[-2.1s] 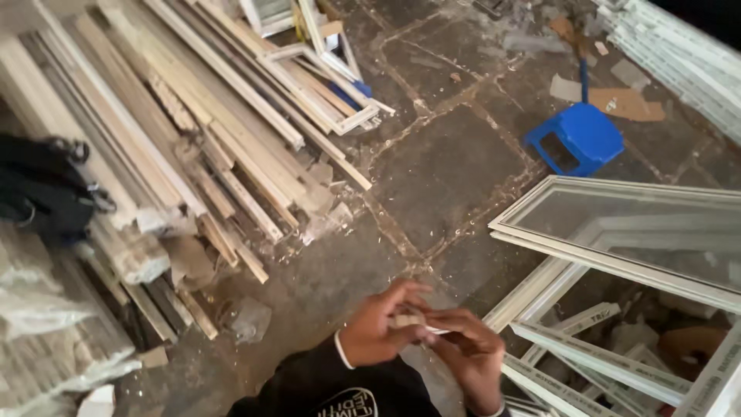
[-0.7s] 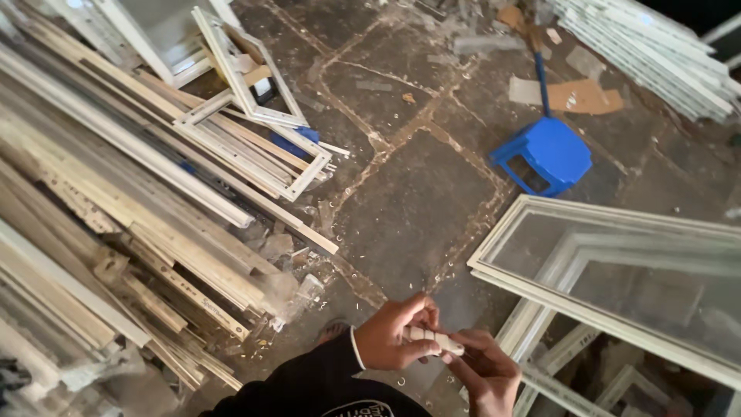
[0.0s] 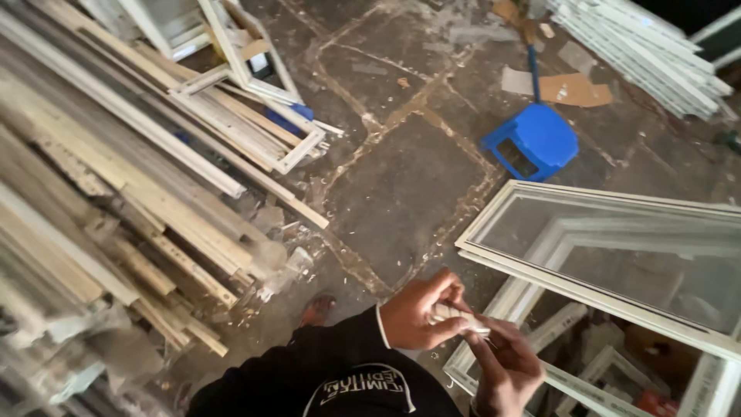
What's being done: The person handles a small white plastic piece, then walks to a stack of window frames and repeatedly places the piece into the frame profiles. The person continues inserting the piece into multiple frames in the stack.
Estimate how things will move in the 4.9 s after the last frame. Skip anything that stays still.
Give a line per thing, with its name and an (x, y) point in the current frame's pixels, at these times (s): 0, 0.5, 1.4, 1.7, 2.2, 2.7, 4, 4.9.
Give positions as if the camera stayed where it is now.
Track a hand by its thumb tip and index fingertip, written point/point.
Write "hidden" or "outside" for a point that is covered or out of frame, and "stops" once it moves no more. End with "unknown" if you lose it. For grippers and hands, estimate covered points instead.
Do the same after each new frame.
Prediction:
small white plastic window latch: (460, 319) (461, 309) (449, 297) (449, 293) (451, 291) (447, 293) (428, 180) (439, 116)
left hand: (463, 322)/(455, 301) (467, 312)/(459, 288) (450, 301)/(443, 290) (443, 299)/(439, 286) (431, 290)/(432, 280) (428, 288)/(431, 276) (425, 183)/(433, 185) (417, 133)/(426, 135)
right hand: (471, 337)/(482, 321) (472, 324)/(484, 301) (476, 307)/(478, 299) (474, 307)/(477, 296) (472, 304)/(476, 293) (472, 304)/(475, 293) (443, 189)/(447, 176) (467, 108)/(476, 96)

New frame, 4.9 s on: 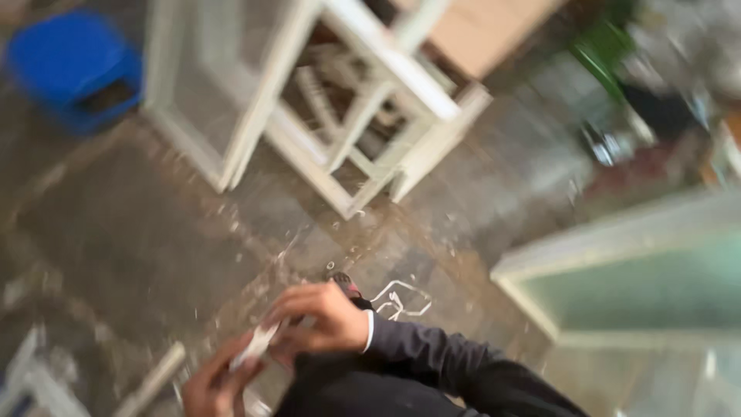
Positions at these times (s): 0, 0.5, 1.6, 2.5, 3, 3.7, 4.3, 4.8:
small white plastic window latch: (256, 345) hidden (209, 346) (454, 371) (506, 289) (548, 316) (627, 377) (671, 339)
right hand: (280, 341)/(265, 329) (248, 335)/(240, 306) (225, 389)/(225, 358) (470, 398)/(490, 378) (504, 307)/(530, 295) (549, 334)/(566, 328) (623, 392)/(636, 385) (668, 353)/(680, 347)

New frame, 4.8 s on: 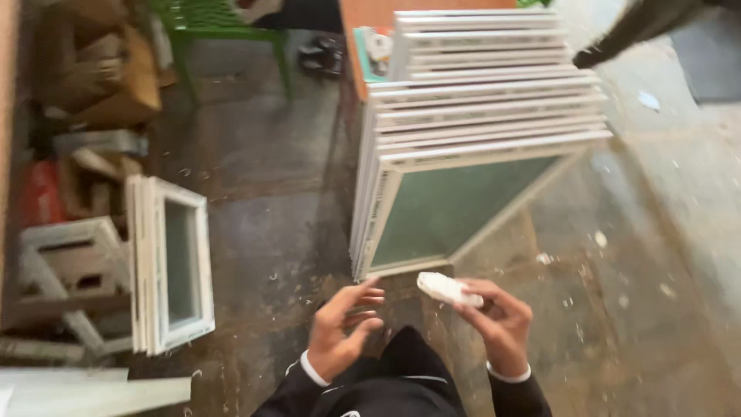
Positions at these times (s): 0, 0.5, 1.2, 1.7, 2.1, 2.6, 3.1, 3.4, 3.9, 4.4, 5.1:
small white plastic window latch: (447, 290) (550, 111) (503, 121) (505, 112) (505, 120) (506, 121) (504, 122) (506, 122) (502, 124) stops
left hand: (371, 323)/(371, 281) (355, 311)/(333, 280) (428, 272)/(404, 248) (437, 166)/(424, 135) (423, 162)/(411, 128) (420, 170)/(416, 128) (419, 170)/(418, 127) (414, 171)/(416, 129) (411, 174)/(413, 133) stops
right hand: (453, 307)/(457, 289) (546, 122)/(552, 110) (505, 131)/(511, 119) (511, 123)/(514, 114) (510, 127)/(513, 118) (511, 125)/(513, 117) (510, 128)/(512, 120) (512, 126)/(515, 119) (505, 131)/(511, 120) stops

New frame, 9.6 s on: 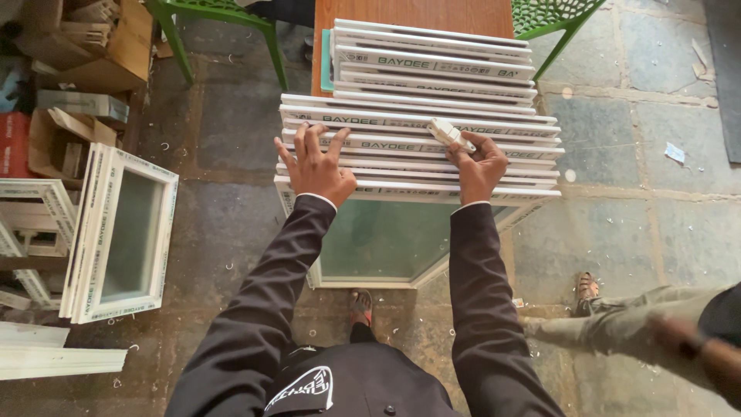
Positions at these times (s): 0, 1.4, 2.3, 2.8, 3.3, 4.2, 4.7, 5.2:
small white plastic window latch: (450, 136) (450, 133) (449, 135) (448, 135) (449, 134) (447, 130) (431, 138) (414, 141)
left hand: (337, 173)/(344, 133) (336, 173)/(344, 131) (334, 173)/(344, 131) (335, 172)/(344, 131) (334, 172)/(343, 132) (336, 171)/(344, 130) (342, 164)/(347, 127) (322, 238)/(308, 192)
right hand: (455, 143)/(460, 133) (455, 142)/(461, 132) (453, 142)/(460, 132) (452, 143)/(459, 133) (452, 141)/(459, 132) (451, 141)/(459, 130) (436, 147)/(442, 134) (421, 152)/(425, 139)

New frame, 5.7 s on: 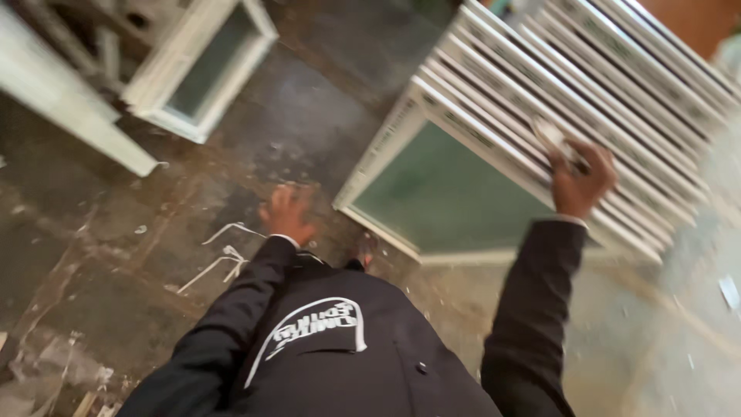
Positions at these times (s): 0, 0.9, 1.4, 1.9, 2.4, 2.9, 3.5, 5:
left hand: (310, 228)/(305, 188) (316, 221)/(309, 193) (313, 221)/(305, 196) (336, 176)/(346, 159) (500, 143)/(535, 106) (529, 161)/(560, 120) (531, 159)/(558, 118) (519, 133)/(549, 117)
right hand: (556, 148)/(565, 140) (559, 148)/(567, 140) (560, 146)/(567, 140) (561, 143)/(567, 139) (567, 142)/(572, 139) stops

